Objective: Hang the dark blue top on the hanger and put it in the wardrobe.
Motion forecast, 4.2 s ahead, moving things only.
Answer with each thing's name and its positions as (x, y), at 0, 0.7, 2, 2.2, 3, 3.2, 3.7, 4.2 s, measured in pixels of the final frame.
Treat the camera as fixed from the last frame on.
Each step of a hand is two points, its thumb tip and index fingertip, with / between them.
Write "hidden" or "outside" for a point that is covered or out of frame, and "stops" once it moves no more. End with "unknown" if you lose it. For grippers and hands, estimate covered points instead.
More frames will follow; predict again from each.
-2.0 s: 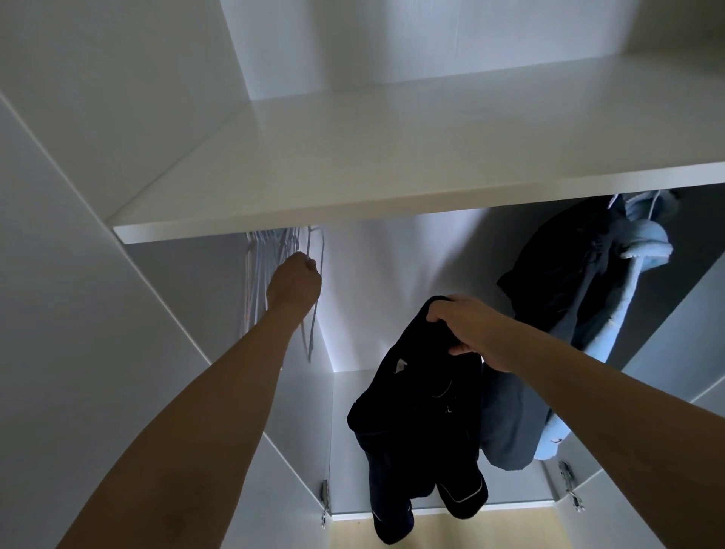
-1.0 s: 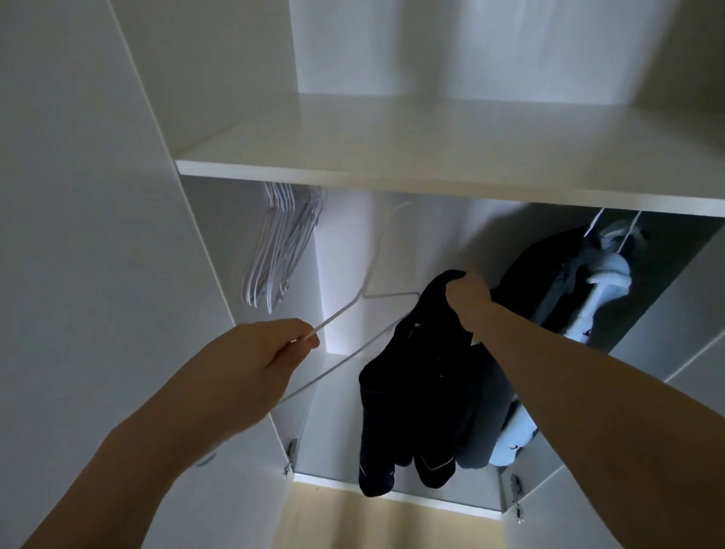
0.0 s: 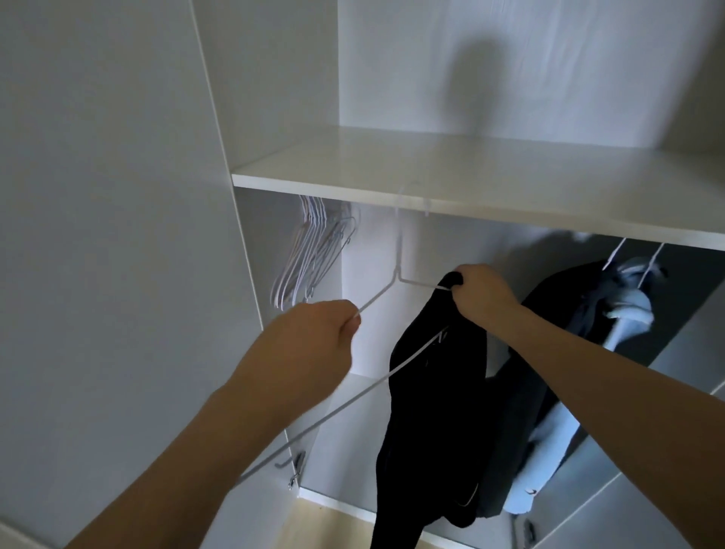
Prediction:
dark blue top with white piping: (435, 413) (419, 381) (400, 382) (400, 366) (394, 409) (397, 417) (397, 422) (401, 422)
white wire hanger: (387, 317) (403, 304) (436, 258) (443, 246) (425, 299) (441, 302) (422, 307) (426, 300)
left hand: (355, 307)/(343, 338) (362, 310)/(370, 301) (314, 290)/(316, 292) (350, 264)/(352, 262) (348, 303)/(339, 310) (361, 309)/(355, 310) (275, 330)/(288, 333) (330, 339)/(341, 347)
right hand: (458, 284)/(458, 294) (418, 254)/(433, 272) (461, 230)/(478, 259) (469, 223)/(479, 250) (463, 288)/(454, 302) (415, 259)/(417, 292) (414, 266)/(406, 277) (410, 254)/(411, 264)

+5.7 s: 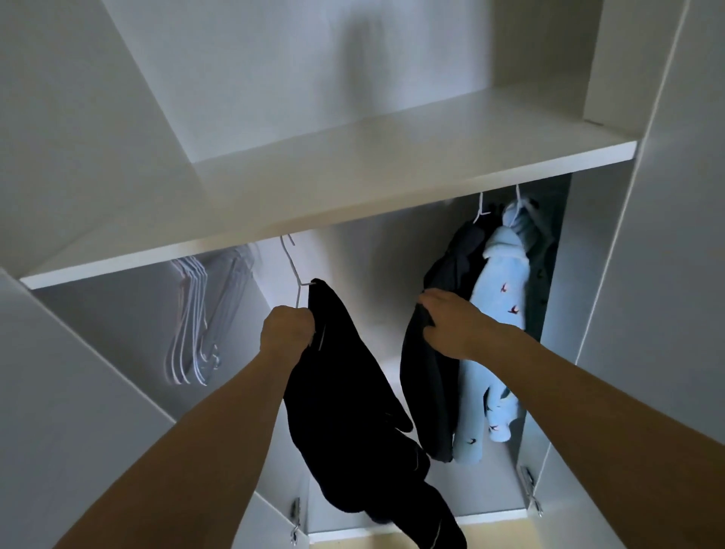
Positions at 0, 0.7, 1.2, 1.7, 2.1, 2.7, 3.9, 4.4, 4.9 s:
dark blue top with white piping: (351, 419) (345, 415) (414, 389) (444, 403) (442, 393) (450, 394) (444, 335) stops
white wire hanger: (300, 289) (316, 252) (377, 235) (426, 227) (450, 224) (463, 226) (436, 238) (436, 238) hidden
left hand: (294, 319)/(301, 332) (319, 273)/(321, 281) (380, 246)/(387, 258) (429, 243)/(433, 254) (451, 244)/(453, 251) (465, 248)/(468, 254) (493, 342)/(498, 325) (580, 517)/(599, 491) unknown
right hand: (426, 326)/(419, 295) (384, 339)/(377, 333) (399, 315)/(404, 313) (437, 308)/(438, 314) (458, 303)/(462, 310) (464, 306)/(465, 313) (568, 390)/(580, 350) outside unknown

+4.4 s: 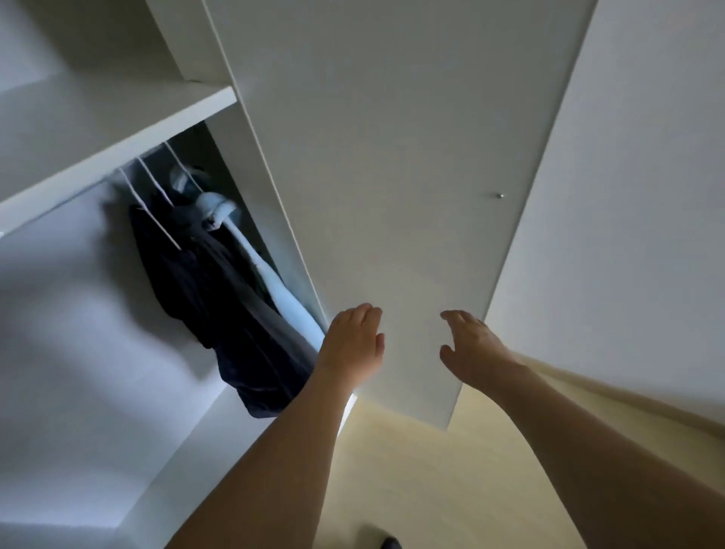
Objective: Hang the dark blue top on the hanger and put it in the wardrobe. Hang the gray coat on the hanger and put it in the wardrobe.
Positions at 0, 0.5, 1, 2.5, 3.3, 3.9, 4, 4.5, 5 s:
left hand: (377, 335)/(376, 315) (678, 429)/(668, 402) outside unknown
right hand: (445, 342)/(442, 309) outside outside unknown

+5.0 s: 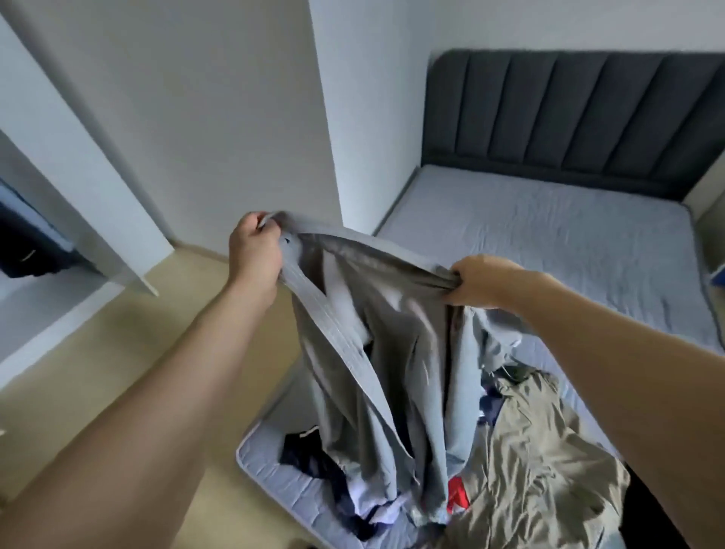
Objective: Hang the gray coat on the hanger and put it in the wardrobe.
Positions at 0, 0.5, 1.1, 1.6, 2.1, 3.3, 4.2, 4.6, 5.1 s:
gray coat: (391, 362) (43, 272) outside outside outside outside outside outside outside
left hand: (274, 227)/(284, 224) outside outside outside outside outside outside outside outside
right hand: (446, 297)/(461, 295) (181, 121)/(214, 126) outside outside outside outside outside outside outside

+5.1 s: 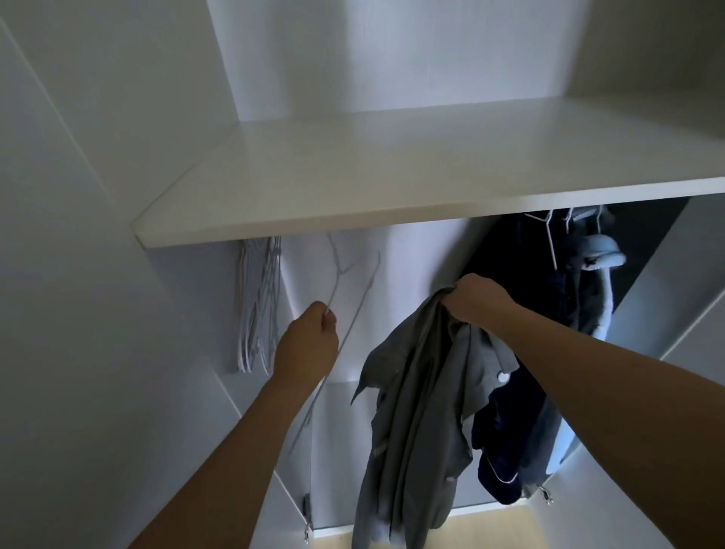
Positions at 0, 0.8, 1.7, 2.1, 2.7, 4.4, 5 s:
gray coat: (425, 408) (517, 421) (523, 445) (523, 432) (555, 433) (574, 440) (569, 434)
white wire hanger: (338, 311) (507, 398) (523, 400) (492, 385) (467, 318) (568, 312) (574, 271)
left hand: (326, 309)/(330, 326) (466, 398)/(454, 422) (476, 395)/(469, 423) (454, 385)/(462, 414) (418, 346)/(413, 313) (424, 292)/(436, 284) (494, 283)/(470, 283)
right hand: (451, 296)/(457, 305) (512, 294)/(514, 301) (518, 304)/(522, 311) (514, 295)/(509, 305) (517, 272)/(515, 298) (664, 286)/(644, 288) (646, 260)/(617, 299)

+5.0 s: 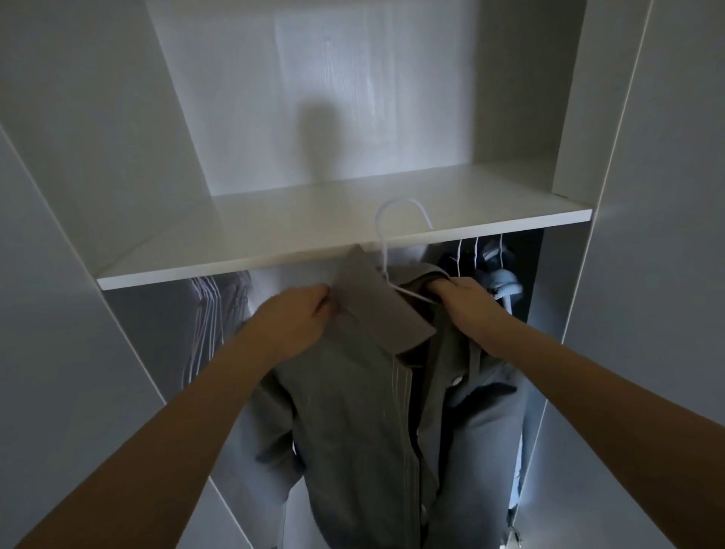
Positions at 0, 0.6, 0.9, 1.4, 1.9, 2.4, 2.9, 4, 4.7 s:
gray coat: (391, 408) (360, 442) (334, 451) (287, 449) (332, 416) (402, 369) (420, 357) (441, 357) (438, 368)
white wire hanger: (391, 289) (325, 316) (326, 330) (283, 330) (343, 308) (386, 262) (421, 250) (438, 256) hidden
left hand: (334, 299)/(326, 301) (306, 366)/(301, 388) (308, 369)/(312, 388) (267, 368)/(276, 377) (334, 342)/(338, 347) (383, 293)/(389, 298) (417, 279)/(423, 281) (435, 284)/(439, 292) (442, 280)/(434, 291)
right hand: (431, 278)/(428, 308) (361, 321)/(355, 321) (347, 347)/(332, 344) (285, 374)/(295, 341) (359, 330)/(353, 324) (410, 285)/(403, 264) (443, 278)/(438, 265) (452, 303)/(446, 286) (487, 311)/(481, 305)

